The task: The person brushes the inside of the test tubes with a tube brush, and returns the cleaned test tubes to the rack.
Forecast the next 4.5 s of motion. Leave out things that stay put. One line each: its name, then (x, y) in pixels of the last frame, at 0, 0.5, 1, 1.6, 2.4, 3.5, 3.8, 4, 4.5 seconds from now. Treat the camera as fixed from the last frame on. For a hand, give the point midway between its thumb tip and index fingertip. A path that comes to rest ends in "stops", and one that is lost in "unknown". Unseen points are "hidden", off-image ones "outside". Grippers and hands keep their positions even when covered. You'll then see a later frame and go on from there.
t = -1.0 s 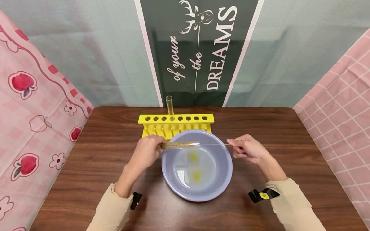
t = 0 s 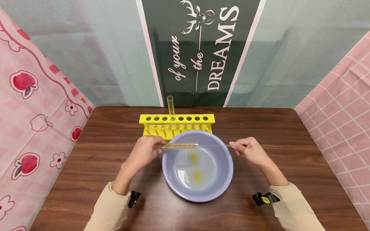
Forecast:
clear glass test tube: (170, 146) (171, 147) (169, 148) (168, 147) (162, 148) (153, 146) (156, 145) (158, 146) (159, 147)
wire tube brush with tan bristles: (210, 146) (213, 146) (215, 146) (218, 147) (223, 146) (244, 143) (241, 146) (237, 147) (234, 148)
left hand: (165, 148) (166, 148) (164, 150) (163, 149) (160, 150) (149, 148) (152, 148) (153, 148) (155, 150)
right hand: (240, 151) (247, 150) (244, 151) (251, 151) (254, 152) (277, 151) (275, 153) (271, 153) (267, 154)

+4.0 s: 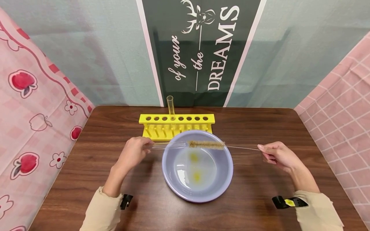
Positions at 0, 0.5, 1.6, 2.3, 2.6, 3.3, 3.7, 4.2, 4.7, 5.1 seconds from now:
clear glass test tube: (157, 146) (159, 147) (163, 151) (167, 146) (170, 146) (180, 149) stops
wire tube brush with tan bristles: (237, 148) (234, 149) (228, 150) (214, 145) (211, 145) (193, 149) (194, 145) (194, 146) stops
left hand: (153, 148) (155, 150) (159, 152) (161, 148) (162, 148) (173, 150) stops
right hand: (271, 154) (267, 154) (260, 156) (245, 150) (238, 151) (220, 153) (220, 149) (222, 149) (222, 150) (223, 153)

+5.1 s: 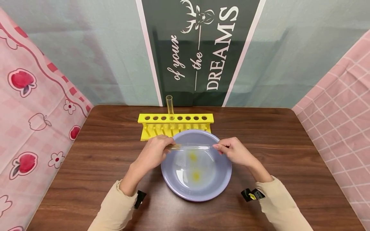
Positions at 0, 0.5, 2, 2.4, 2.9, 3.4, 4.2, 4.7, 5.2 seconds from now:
clear glass test tube: (182, 147) (181, 148) (182, 147) (181, 147) (181, 147) (178, 146) (163, 147) stops
wire tube brush with tan bristles: (195, 147) (196, 148) (199, 147) (199, 147) (199, 147) (200, 146) (212, 145) (211, 146) (215, 146)
left hand: (174, 148) (174, 149) (175, 148) (174, 148) (173, 148) (172, 147) (155, 149) stops
right hand: (222, 152) (224, 152) (226, 152) (225, 152) (227, 152) (232, 149) (241, 151) (240, 151) (247, 151)

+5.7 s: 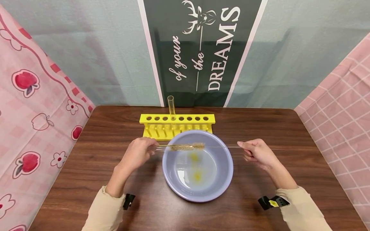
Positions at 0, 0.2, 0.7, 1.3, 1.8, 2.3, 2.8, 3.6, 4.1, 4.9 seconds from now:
clear glass test tube: (163, 148) (162, 148) (160, 149) (158, 150) (151, 151) (138, 144) (133, 130) (137, 99) (142, 98) (143, 109)
wire tube brush with tan bristles: (218, 147) (218, 147) (221, 148) (223, 148) (223, 148) (234, 148) (231, 151) (230, 152) (229, 152) (228, 154)
left hand: (157, 150) (156, 150) (154, 152) (152, 151) (147, 153) (134, 147) (134, 136) (141, 109) (147, 105) (150, 115)
right hand: (250, 150) (249, 152) (250, 154) (257, 152) (253, 153) (263, 155) (261, 158) (260, 158) (259, 158) (257, 161)

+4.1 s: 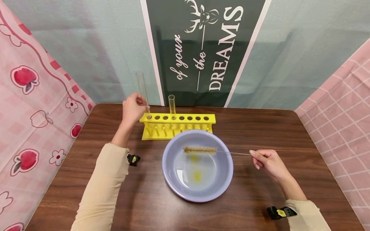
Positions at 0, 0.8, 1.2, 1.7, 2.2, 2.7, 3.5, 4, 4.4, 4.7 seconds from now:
clear glass test tube: (144, 97) (144, 108) (146, 110) (147, 112) (147, 113) (147, 108) stops
clear glass test tube: (173, 113) (173, 113) (173, 113) (173, 113) (173, 113) (173, 113) (174, 112) (173, 112) (171, 107) (167, 101)
left hand: (148, 104) (150, 114) (150, 116) (149, 115) (150, 121) (170, 113) (177, 115) (178, 115) (176, 109) (173, 103)

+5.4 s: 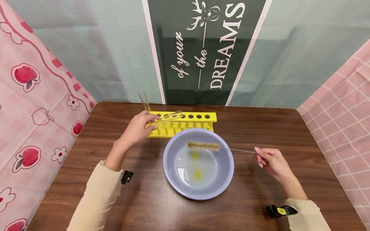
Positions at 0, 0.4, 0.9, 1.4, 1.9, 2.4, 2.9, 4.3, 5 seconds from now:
clear glass test tube: (158, 121) (155, 136) (159, 139) (157, 140) (157, 142) (158, 144) (160, 145) (164, 142) (166, 141)
wire tube brush with tan bristles: (234, 150) (239, 145) (237, 143) (234, 147) (233, 148) (232, 150) (229, 149) (218, 145) (214, 143)
left hand: (161, 124) (158, 137) (162, 139) (161, 141) (159, 142) (160, 144) (164, 145) (166, 142) (169, 140)
right hand: (264, 157) (270, 154) (269, 152) (267, 156) (265, 156) (264, 157) (261, 155) (249, 152) (242, 151)

